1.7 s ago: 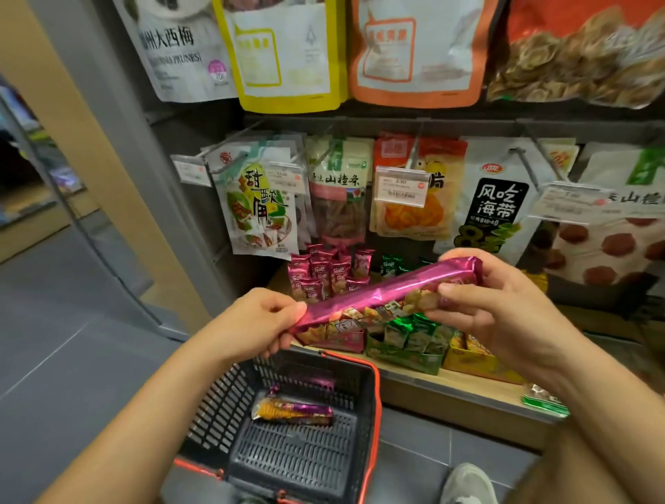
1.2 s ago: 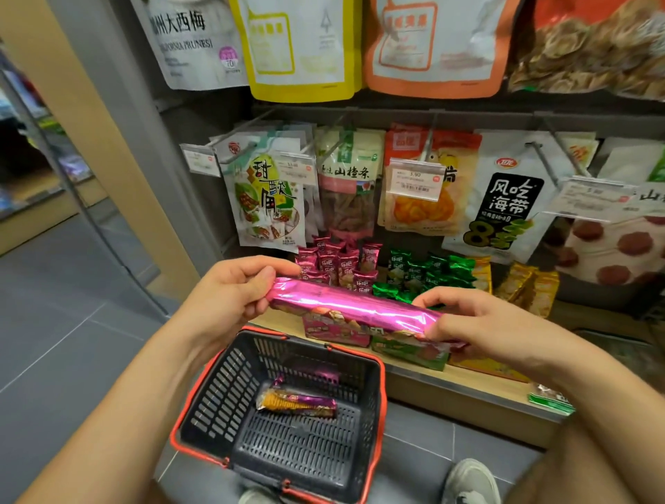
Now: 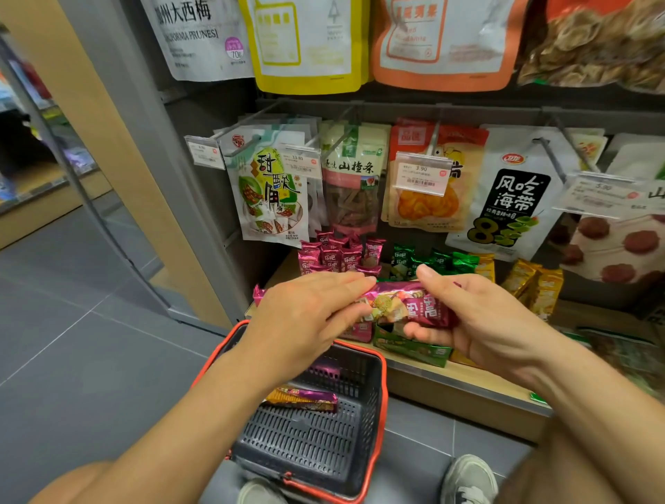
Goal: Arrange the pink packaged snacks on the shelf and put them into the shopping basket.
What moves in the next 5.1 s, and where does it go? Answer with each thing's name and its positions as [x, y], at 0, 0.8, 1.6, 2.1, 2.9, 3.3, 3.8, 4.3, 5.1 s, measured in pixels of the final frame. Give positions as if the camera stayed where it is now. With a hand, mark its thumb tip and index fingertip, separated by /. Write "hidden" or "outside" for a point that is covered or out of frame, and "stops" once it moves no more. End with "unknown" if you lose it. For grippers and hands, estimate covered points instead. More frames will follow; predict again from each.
pink snack packet: [380, 304] [376, 303] [321, 287] [328, 284] [400, 280] [383, 289] [370, 265] [333, 269] [360, 273]
left hand: [368, 308]/[374, 277] [385, 306]/[392, 267] [278, 230]/[289, 243] [340, 273]/[329, 264] [357, 359]/[355, 329] [333, 355]/[328, 311] [297, 242]/[300, 243] [258, 241]/[266, 231] [262, 238]/[269, 271]
right hand: [414, 269]/[391, 304] [359, 324]/[359, 324] [332, 318]/[319, 292] [340, 299]/[326, 294] [416, 245]/[421, 244] [424, 237]/[420, 242] [429, 238]/[428, 255] [391, 265]/[392, 278] [416, 273]/[418, 255]

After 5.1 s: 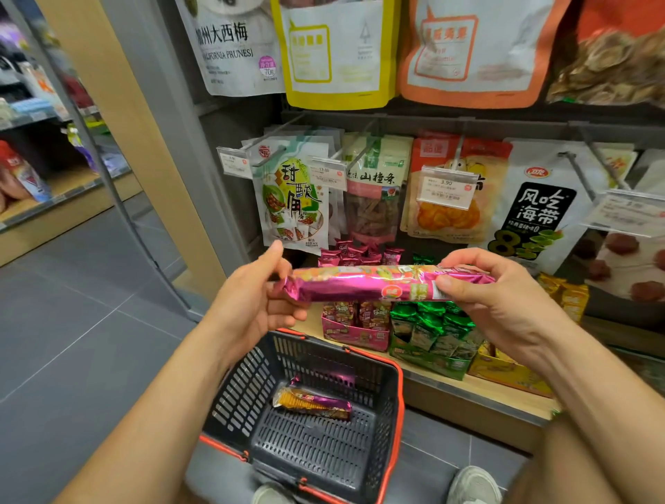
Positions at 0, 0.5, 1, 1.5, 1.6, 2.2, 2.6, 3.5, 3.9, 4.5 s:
pink snack packet: [384, 284] [386, 297] [415, 243] [397, 254] [392, 257] [386, 265] hidden hidden hidden hidden
pink snack packet: hidden hidden hidden hidden hidden hidden hidden [381, 264] [411, 255] [432, 325]
left hand: [291, 247]/[296, 278] [321, 328]/[334, 310] [380, 262]/[379, 227] [390, 271]/[394, 228] [396, 272]/[393, 224] [382, 289]/[385, 242] [376, 300]/[379, 262] [367, 306]/[378, 278] [367, 306]/[377, 272] [439, 325]/[434, 303]
right hand: [440, 285]/[442, 268] [414, 286]/[416, 255] [432, 264]/[413, 235] [401, 252]/[396, 229] [397, 256]/[395, 239] [388, 285]/[375, 271] [390, 258]/[380, 250] [379, 251]/[376, 236] [424, 240]/[420, 219] [455, 241]/[459, 230]

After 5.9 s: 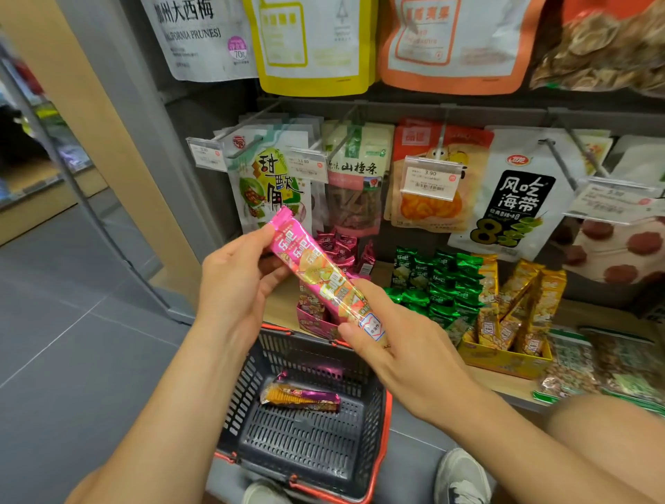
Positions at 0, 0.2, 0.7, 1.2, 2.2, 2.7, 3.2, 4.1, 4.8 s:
pink snack packet: [335, 286] [318, 289] [321, 293] [311, 273] [395, 280] [379, 273] [366, 266] [397, 247] [371, 256]
left hand: [277, 224]/[288, 234] [255, 223]/[274, 235] [265, 229]/[277, 231] [293, 241]/[288, 235] [336, 321]/[335, 284] [301, 294]/[307, 284] [270, 256]/[285, 255] [364, 293]/[354, 262] [363, 294]/[365, 279]
right hand: [342, 330]/[345, 280] [324, 345]/[338, 288] [332, 337]/[331, 299] [350, 316]/[340, 294] [429, 246]/[435, 252] [418, 271]/[427, 250] [449, 237]/[418, 238] [422, 251]/[405, 228] [372, 242]/[369, 232]

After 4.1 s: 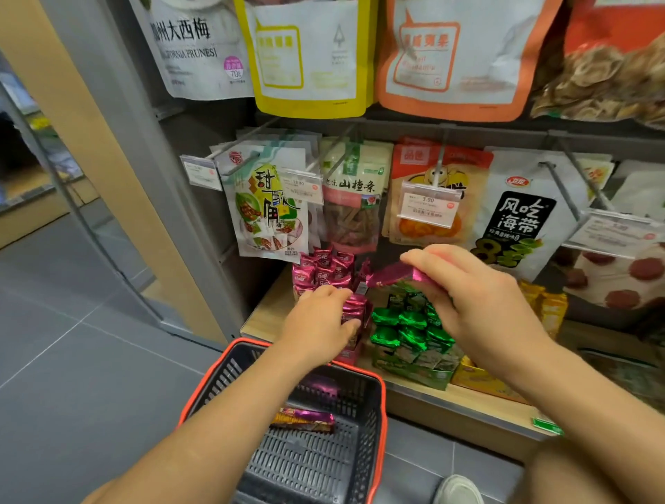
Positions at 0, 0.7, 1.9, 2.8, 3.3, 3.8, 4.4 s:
pink snack packet: [393, 275] [368, 276] hidden hidden hidden hidden hidden
pink snack packet: hidden hidden hidden [392, 290] [376, 324] [360, 328] [351, 357]
left hand: [359, 316]/[350, 283] [358, 315]/[361, 299] [356, 310]/[352, 289] [329, 309]/[325, 298] [333, 343]/[333, 342] [350, 333]/[345, 323] [338, 318]/[327, 301]
right hand: [419, 280]/[401, 256] [368, 261]/[365, 251] [353, 264]/[354, 263] [441, 280]/[440, 249] [426, 288]/[430, 285] [398, 294]/[403, 289] [347, 344]/[352, 280]

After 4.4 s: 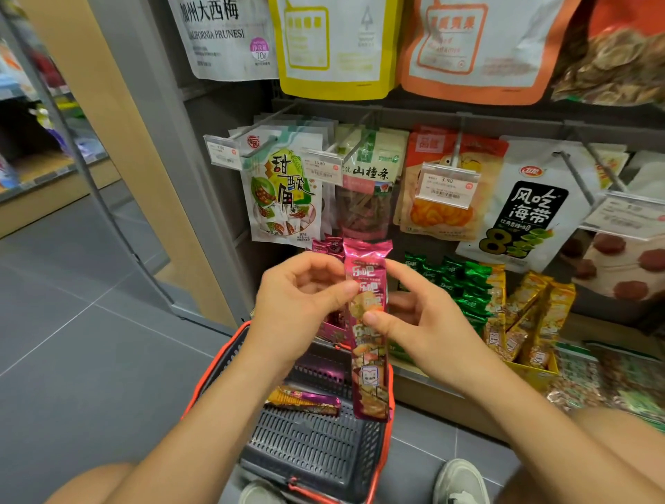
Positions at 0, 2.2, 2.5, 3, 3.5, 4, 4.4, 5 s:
pink snack packet: [369, 327] [360, 298] [382, 323] [426, 282] [417, 270] [388, 269] [407, 277] [424, 236]
left hand: [357, 290]/[349, 272] [375, 287]/[372, 278] [402, 336]/[395, 317] [380, 366]/[375, 344] [331, 294]/[332, 271] [293, 284]/[308, 274] [312, 302]/[319, 301] [353, 289]/[359, 272]
right hand: [365, 316]/[370, 257] [369, 280]/[345, 267] [383, 268]/[385, 281] [465, 237]/[455, 241] [489, 237]/[471, 228] [482, 233]/[452, 224] [456, 257]/[453, 228] [448, 247]/[440, 231]

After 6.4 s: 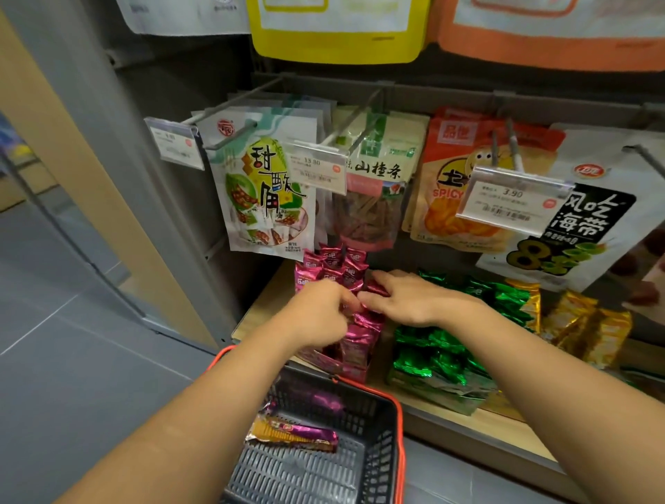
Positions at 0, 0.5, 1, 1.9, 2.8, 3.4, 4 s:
pink snack packet: hidden hidden [333, 271] [346, 409] [318, 387] [376, 398] [484, 372]
left hand: [336, 318]/[360, 299] [349, 281]/[345, 279] [327, 195]/[314, 192] [224, 257]/[241, 274] [253, 273]/[250, 243] [422, 402]/[403, 366] [413, 475]/[385, 428]
right hand: [353, 294]/[364, 273] [355, 323]/[374, 275] [325, 318]/[333, 246] [345, 479]/[353, 409] [360, 502]/[353, 420] [420, 381]/[391, 296] [581, 281]/[552, 297]

